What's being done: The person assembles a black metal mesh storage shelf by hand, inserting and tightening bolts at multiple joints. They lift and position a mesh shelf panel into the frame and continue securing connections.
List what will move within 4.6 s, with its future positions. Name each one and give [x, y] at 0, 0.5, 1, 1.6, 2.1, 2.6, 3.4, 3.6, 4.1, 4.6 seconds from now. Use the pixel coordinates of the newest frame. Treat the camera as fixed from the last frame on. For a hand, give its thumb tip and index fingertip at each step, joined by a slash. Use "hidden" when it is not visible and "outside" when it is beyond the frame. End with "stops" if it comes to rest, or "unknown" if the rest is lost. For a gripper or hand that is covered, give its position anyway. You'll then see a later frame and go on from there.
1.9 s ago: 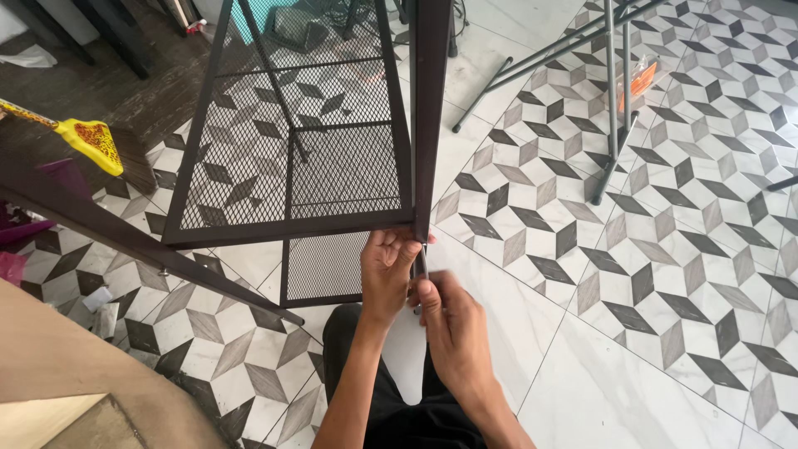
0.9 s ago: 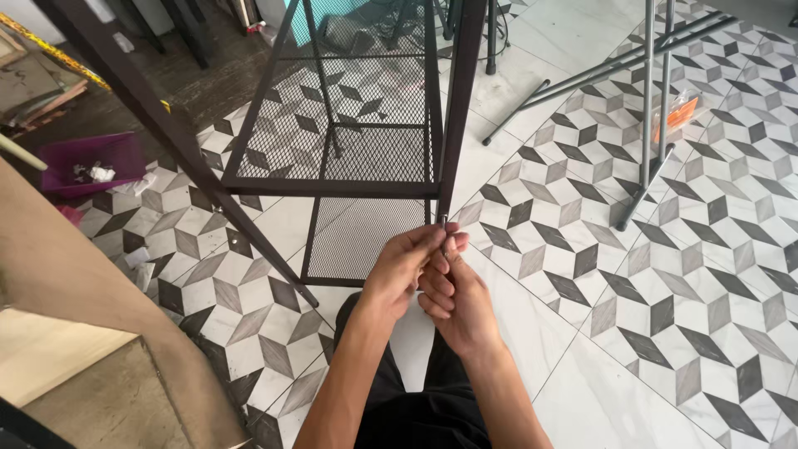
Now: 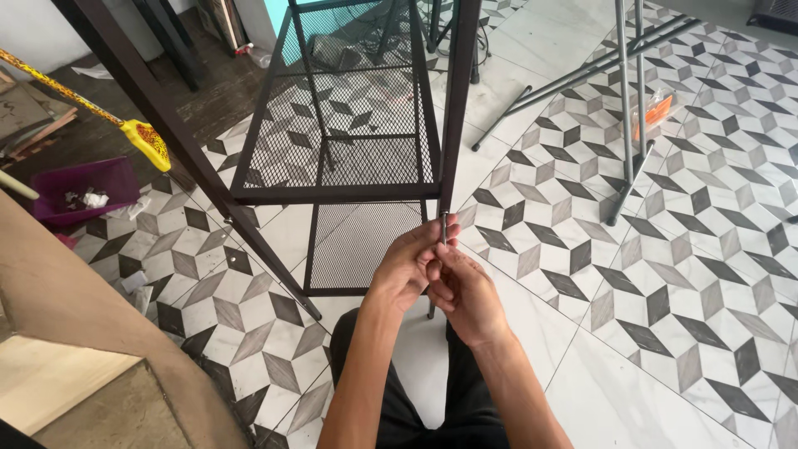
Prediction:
right hand: [448, 248]/[429, 259] [437, 252]/[449, 253] [465, 240]/[439, 268] [435, 252]/[447, 249] [434, 250]/[455, 245] [444, 242]/[451, 243] [451, 245]/[461, 246] [449, 242]/[456, 244] [447, 244]/[462, 245] [454, 256]/[468, 257]

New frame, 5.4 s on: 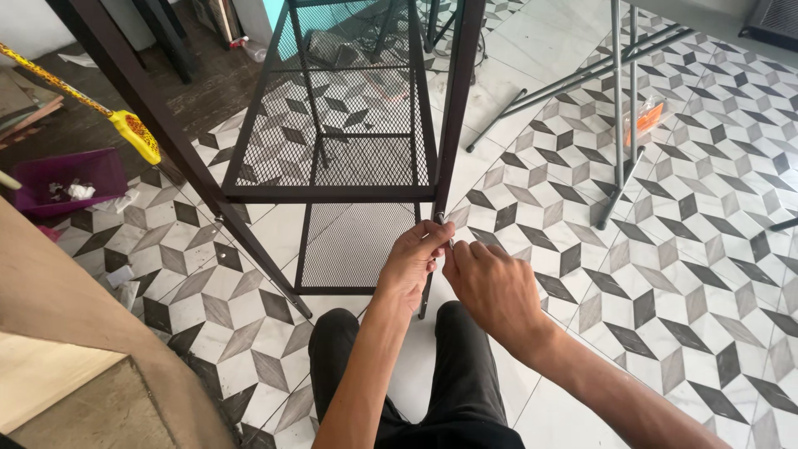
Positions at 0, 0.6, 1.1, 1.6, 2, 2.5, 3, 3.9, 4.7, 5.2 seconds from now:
black metal mesh shelf rack: [344, 138] [344, 138] [344, 138] [344, 138] [344, 138] [340, 139] [368, 132] [402, 117] [382, 128] [386, 123]
small silver hex key: [449, 239] [441, 233] [437, 239] [437, 239] [439, 244] [472, 233] [502, 228] [519, 222] [341, 231] [341, 226]
left hand: [451, 228]/[441, 242] [431, 224]/[445, 226] [432, 224]/[441, 227] [432, 221]/[443, 231] [437, 224]/[443, 239] [432, 213]/[434, 201] [474, 193]/[471, 190] [325, 166]/[344, 187] [321, 178]/[339, 186] [323, 180]/[340, 178]
right hand: [448, 255]/[468, 268] [437, 247]/[430, 266] [445, 238]/[444, 273] [447, 240]/[443, 271] [451, 238]/[445, 271] [469, 242]/[454, 264] [489, 229]/[468, 214] [513, 227]/[486, 228] [346, 242]/[353, 269] [341, 242]/[355, 268]

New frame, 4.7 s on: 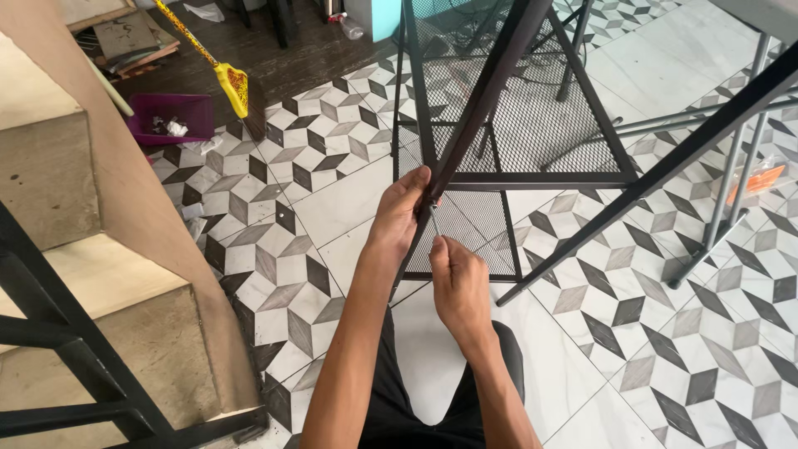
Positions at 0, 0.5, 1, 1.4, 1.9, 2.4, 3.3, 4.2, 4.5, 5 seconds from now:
black metal mesh shelf rack: [499, 130] [502, 124] [497, 121] [485, 122] stops
small silver hex key: [436, 226] [438, 221] [437, 222] [431, 225] [430, 236] [428, 241] [429, 244] [428, 243] [434, 236] [429, 231]
left hand: [425, 168]/[438, 179] [427, 171]/[439, 171] [431, 174]/[441, 174] [411, 188]/[415, 186] [424, 220]/[439, 223] [424, 223]/[429, 231] [426, 224]/[431, 233] [425, 221]/[428, 230] [429, 220]/[435, 229] [419, 216]/[436, 220]
right hand: [440, 238]/[438, 267] [435, 237]/[441, 265] [439, 235]/[440, 269] [442, 238]/[443, 269] [451, 244]/[432, 269] [424, 252]/[437, 252] [425, 254]/[443, 251] [424, 251]/[445, 252] [430, 245]/[425, 268] [443, 241]/[426, 271]

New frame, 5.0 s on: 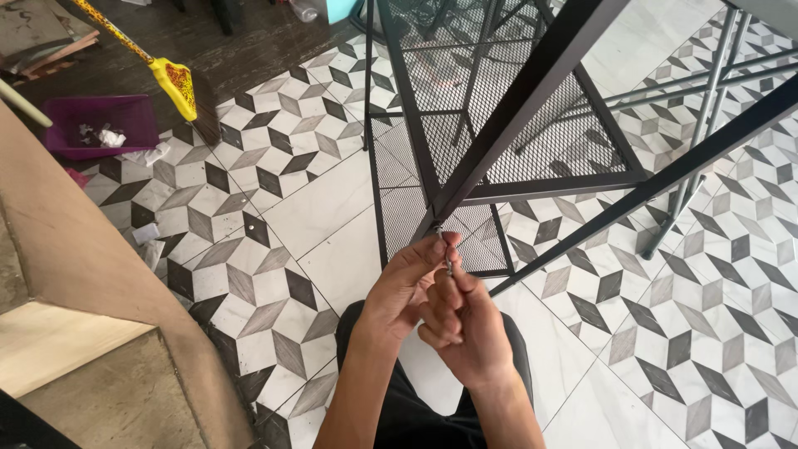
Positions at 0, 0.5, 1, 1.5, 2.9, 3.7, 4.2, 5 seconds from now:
small silver hex key: [448, 259] [453, 266] [454, 281] [446, 268] [447, 266] [449, 264] [450, 260] [445, 247]
left hand: [436, 244]/[453, 246] [447, 246]/[451, 261] [441, 252]/[449, 260] [437, 244]/[450, 263] [439, 252]/[445, 255] [437, 248]/[452, 249] [441, 244]/[458, 244] [437, 238]/[448, 244]
right hand: [464, 269]/[448, 306] [448, 276]/[449, 299] [451, 287]/[452, 307] [453, 276]/[433, 298] [443, 283]/[458, 298] [451, 283]/[458, 275] [452, 278]/[448, 274] [448, 267]/[441, 287]

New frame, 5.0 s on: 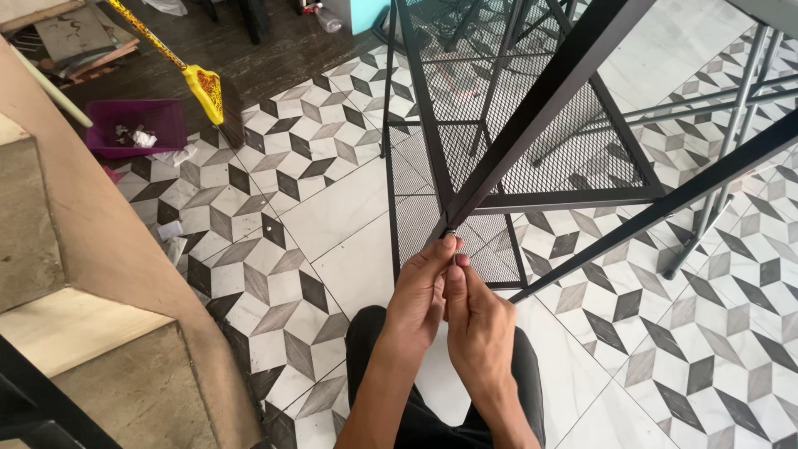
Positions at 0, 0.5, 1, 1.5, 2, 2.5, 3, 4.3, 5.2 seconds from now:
small silver hex key: [455, 253] [459, 270] [453, 273] [456, 264] [452, 270] [448, 269] [451, 260] [449, 256] [447, 254]
left hand: [448, 244]/[458, 250] [453, 246]/[464, 253] [453, 248]/[459, 255] [445, 240]/[453, 254] [446, 245]/[457, 247] [441, 243]/[448, 249] [445, 243]/[459, 247] [440, 240]/[455, 244] [440, 237]/[446, 240]
right hand: [457, 273]/[450, 292] [451, 287]/[469, 288] [449, 287]/[476, 282] [474, 261]/[464, 299] [466, 274]/[455, 298] [442, 282]/[461, 288] [448, 278]/[465, 295] [463, 262]/[456, 298] [440, 263]/[458, 271]

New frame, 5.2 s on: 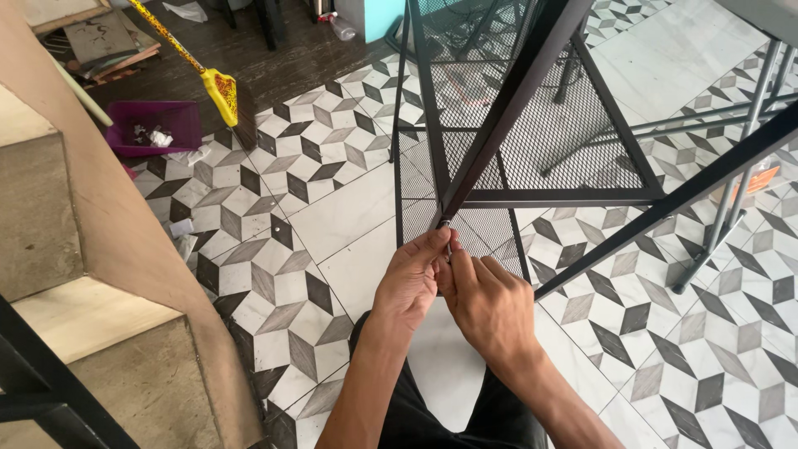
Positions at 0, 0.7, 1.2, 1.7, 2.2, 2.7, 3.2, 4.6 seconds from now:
black metal mesh shelf rack: [517, 137] [517, 137] [517, 137] [538, 148] [545, 149] [525, 159] [521, 158] outside
left hand: [442, 233]/[448, 237] [443, 225]/[448, 238] [428, 237]/[439, 244] [438, 228]/[428, 230] [433, 218]/[438, 222] [390, 220]/[397, 229] [407, 226]/[400, 238] outside
right hand: [440, 257]/[458, 266] [469, 251]/[451, 288] [471, 266]/[458, 300] [660, 228]/[658, 209] [654, 227]/[650, 211] [625, 250]/[625, 228] [634, 257]/[631, 235] outside

